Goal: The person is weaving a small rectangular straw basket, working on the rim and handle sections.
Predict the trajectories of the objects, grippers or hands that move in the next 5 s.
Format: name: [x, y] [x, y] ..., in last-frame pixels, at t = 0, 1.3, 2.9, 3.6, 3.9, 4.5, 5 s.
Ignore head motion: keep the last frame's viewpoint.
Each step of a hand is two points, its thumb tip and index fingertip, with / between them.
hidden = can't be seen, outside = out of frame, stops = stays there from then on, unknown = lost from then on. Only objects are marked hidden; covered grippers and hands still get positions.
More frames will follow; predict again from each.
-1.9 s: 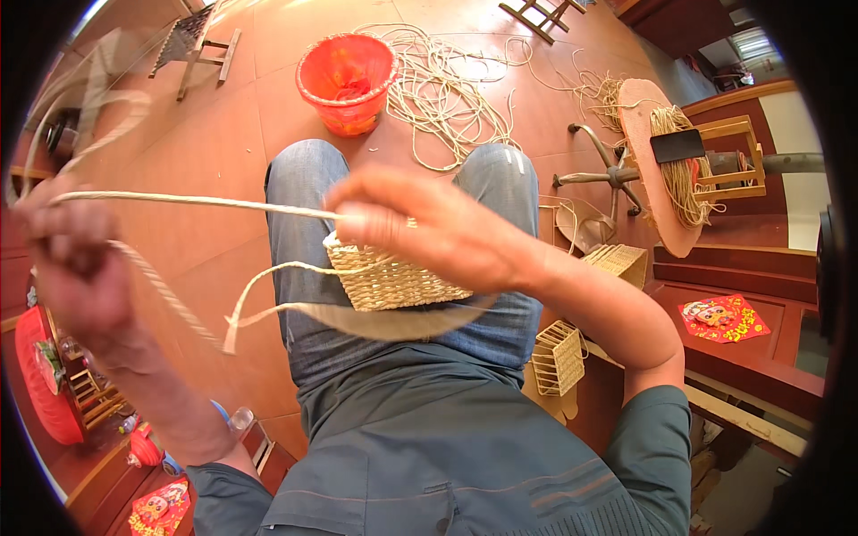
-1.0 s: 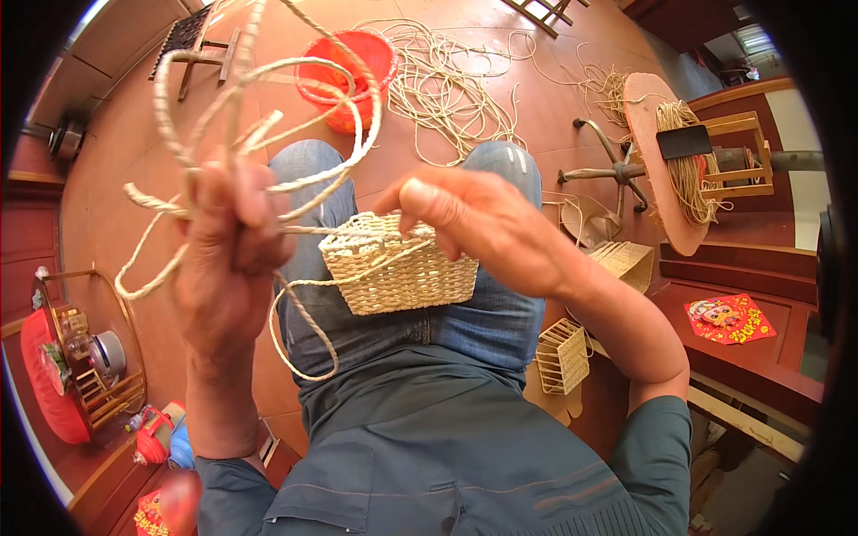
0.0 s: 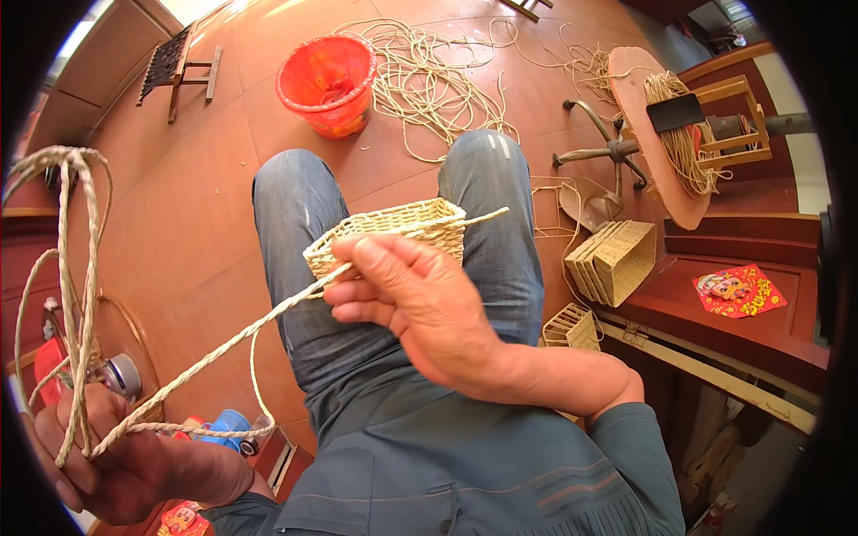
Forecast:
small rectangular woven straw basket: [389, 230] [389, 230] [386, 256] [386, 256] [386, 257] [375, 263] [392, 267]
long twisted straw weaving cord: [188, 373] [300, 310] [293, 311] [291, 311] [290, 312] [384, 268] [339, 341]
right hand: [368, 239]/[333, 250] [481, 247]/[472, 231] [474, 249]/[474, 238] [462, 251]/[460, 247] [461, 257]/[456, 254] [449, 252]/[455, 254] [437, 236]/[445, 230]

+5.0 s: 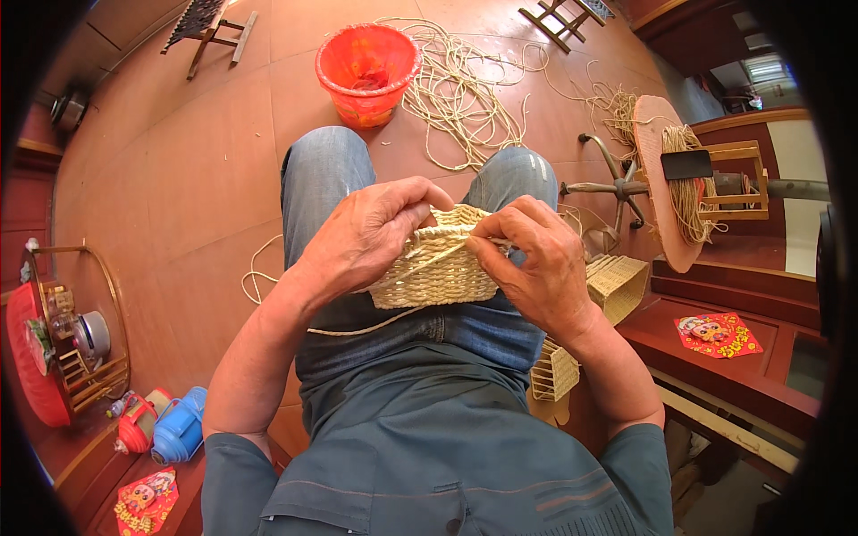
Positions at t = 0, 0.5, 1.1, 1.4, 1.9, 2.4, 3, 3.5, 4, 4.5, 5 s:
small rectangular woven straw basket: [433, 261] [433, 260] [432, 261] [431, 262] [434, 261] [442, 264] [453, 269] [410, 258] stops
long twisted straw weaving cord: [362, 330] [363, 329] [362, 330] [364, 330] [370, 327] [445, 305] [472, 303] [338, 295] [385, 322] stops
left hand: [423, 208]/[436, 206] [413, 207]/[435, 204] [427, 204]/[450, 198] [418, 198]/[437, 183] [385, 206]/[399, 183] [396, 255]/[402, 242] [421, 250]/[418, 239] [286, 320]/[264, 314] [319, 233]/[324, 231] [352, 221]/[354, 218] [382, 207]/[398, 212]
right hand: [478, 240]/[487, 234] [479, 240]/[486, 231] [474, 239]/[478, 224] [448, 237]/[439, 216] [445, 243]/[417, 218] [447, 247]/[414, 226] [448, 253]/[413, 232] [395, 290]/[385, 274] [476, 261]/[480, 253] [483, 255]/[492, 252] [462, 245]/[470, 240]

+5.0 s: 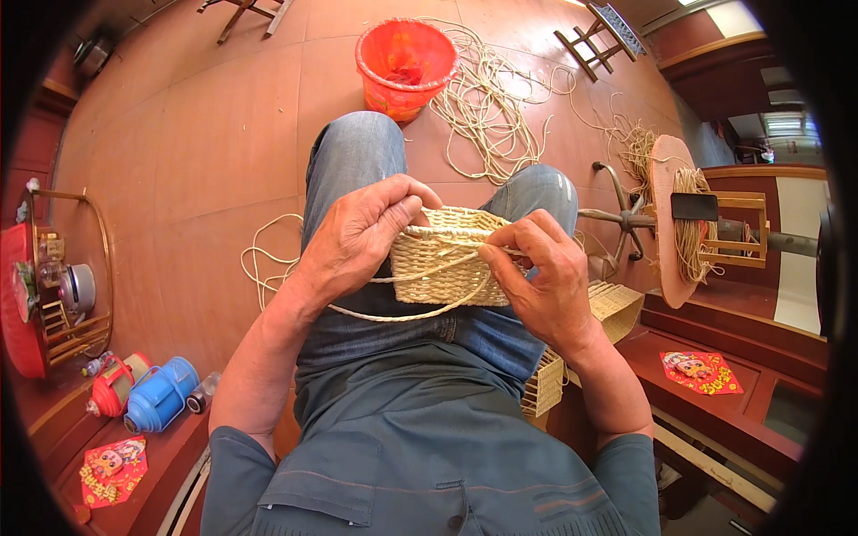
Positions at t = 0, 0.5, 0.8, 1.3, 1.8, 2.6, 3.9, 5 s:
small rectangular woven straw basket: [450, 256] [442, 255] [441, 254] [444, 250] [468, 248] [477, 256] stops
long twisted straw weaving cord: [402, 318] [397, 319] [397, 319] [337, 238] [289, 244] [222, 228] [352, 326] [342, 235]
left hand: [419, 200]/[430, 208] [407, 252]/[423, 226] [409, 249]/[420, 232] [236, 189]/[237, 179] [140, 172]/[141, 164] [103, 196]/[105, 205] [353, 236]/[350, 242] [329, 240]/[323, 238]
right hand: [489, 249]/[498, 246] [477, 248]/[483, 244] [474, 247]/[482, 244] [465, 253]/[475, 225] [489, 227]/[487, 225] [479, 222]/[484, 225] [486, 221]/[488, 221] [486, 221]/[490, 224]

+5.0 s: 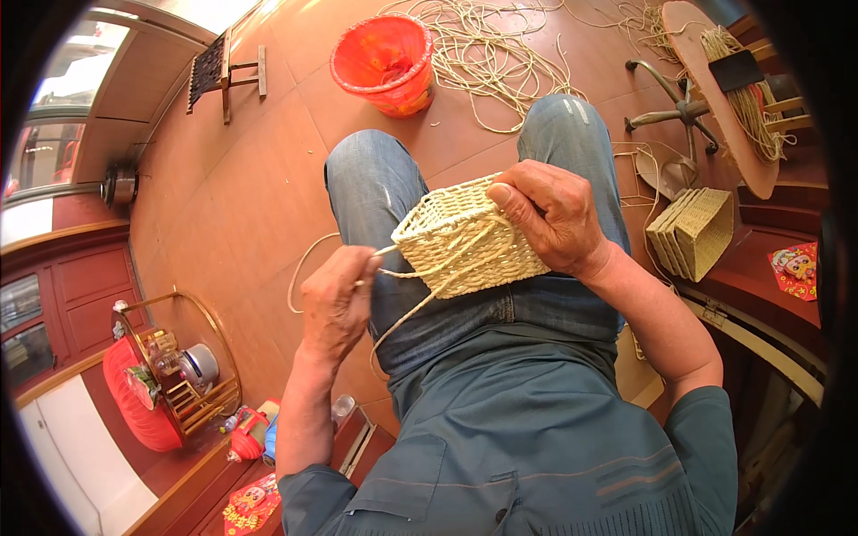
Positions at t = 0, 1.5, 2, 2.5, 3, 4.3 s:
long twisted straw weaving cord: [382, 252] [303, 306] [371, 246] [385, 249] [293, 280] [290, 284]
left hand: [371, 261]/[366, 261] [212, 338]/[215, 337] [345, 254]/[351, 260] [369, 265]/[370, 244] [390, 238]/[401, 245] [395, 232]/[405, 242]
right hand: [495, 191]/[506, 190] [502, 191]/[511, 191] [503, 184]/[506, 187] [510, 223]/[501, 190] [490, 221]/[503, 205] [449, 225]/[466, 203]

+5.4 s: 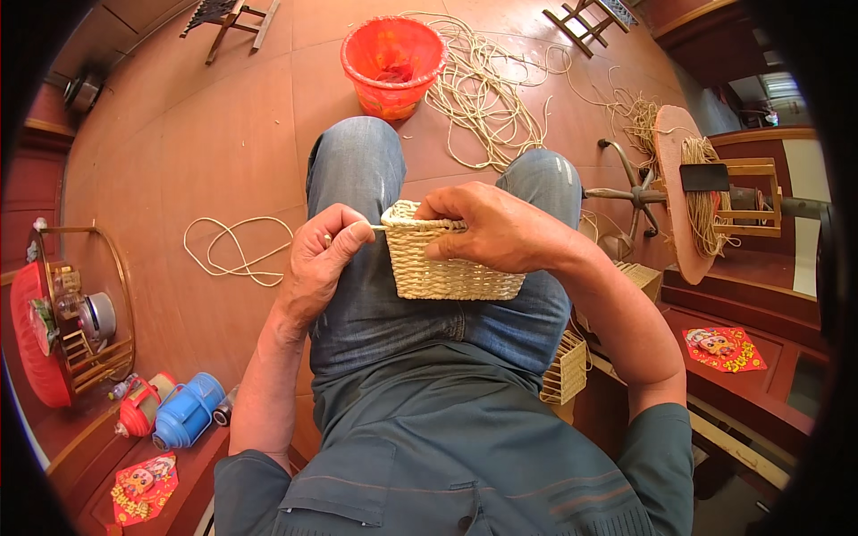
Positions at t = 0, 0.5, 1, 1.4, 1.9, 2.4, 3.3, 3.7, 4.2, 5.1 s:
small rectangular woven straw basket: [442, 260] [443, 258] [443, 258] [447, 256] [447, 256] [453, 257] [464, 263] stops
long twisted straw weaving cord: [239, 251] [239, 250] [238, 251] [238, 250] [238, 251] [247, 247] [282, 244] [287, 238] [284, 237] [281, 249]
left hand: [364, 224]/[367, 240] [366, 226]/[366, 243] [365, 226]/[366, 243] [366, 226]/[367, 244] [367, 227]/[367, 244] [397, 257]/[400, 236] [402, 263]/[434, 244] [403, 263]/[426, 246] [408, 263]/[414, 246] [400, 276]/[436, 246]
right hand: [431, 253]/[423, 223] [443, 257]/[436, 233] [442, 255]/[414, 227] [447, 257]/[413, 221] [459, 258]/[421, 217] [461, 251]/[429, 215] [452, 253]/[416, 215] [450, 254]/[416, 219] [453, 251]/[425, 219] [448, 239]/[442, 211]

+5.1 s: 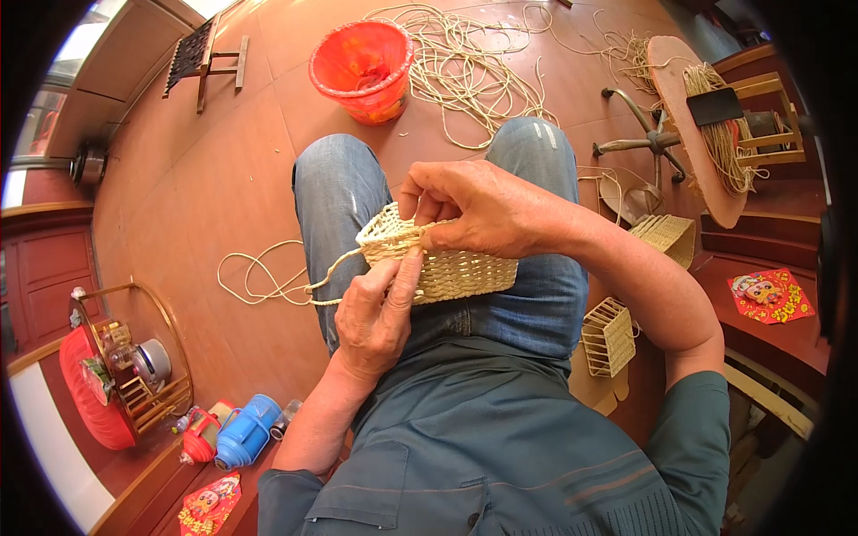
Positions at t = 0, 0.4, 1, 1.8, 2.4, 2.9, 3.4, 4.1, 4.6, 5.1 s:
small rectangular woven straw basket: [445, 261] [435, 255] [439, 258] [443, 259] [441, 251] [439, 249] [434, 250] [431, 251] [422, 252] [421, 255]
long twisted straw weaving cord: [275, 281] [257, 279] [242, 281] [238, 289] [253, 280] [250, 275] [246, 279] stops
left hand: [396, 283]/[417, 249] [365, 267]/[360, 234] [372, 252]/[364, 240] [368, 245]/[367, 236] [357, 241]/[356, 233] [354, 235]/[354, 228] [356, 234]/[356, 226] [359, 233]/[361, 227] [362, 237]/[356, 232] [361, 234]/[357, 233]
right hand: [425, 240]/[417, 212] [466, 252]/[460, 215] [405, 261]/[407, 233] [399, 246]/[411, 228] [478, 254]/[482, 230] [465, 234]/[475, 223] [445, 253]/[453, 216] [424, 243]/[436, 217] [424, 233]/[439, 214] [407, 237]/[414, 213]

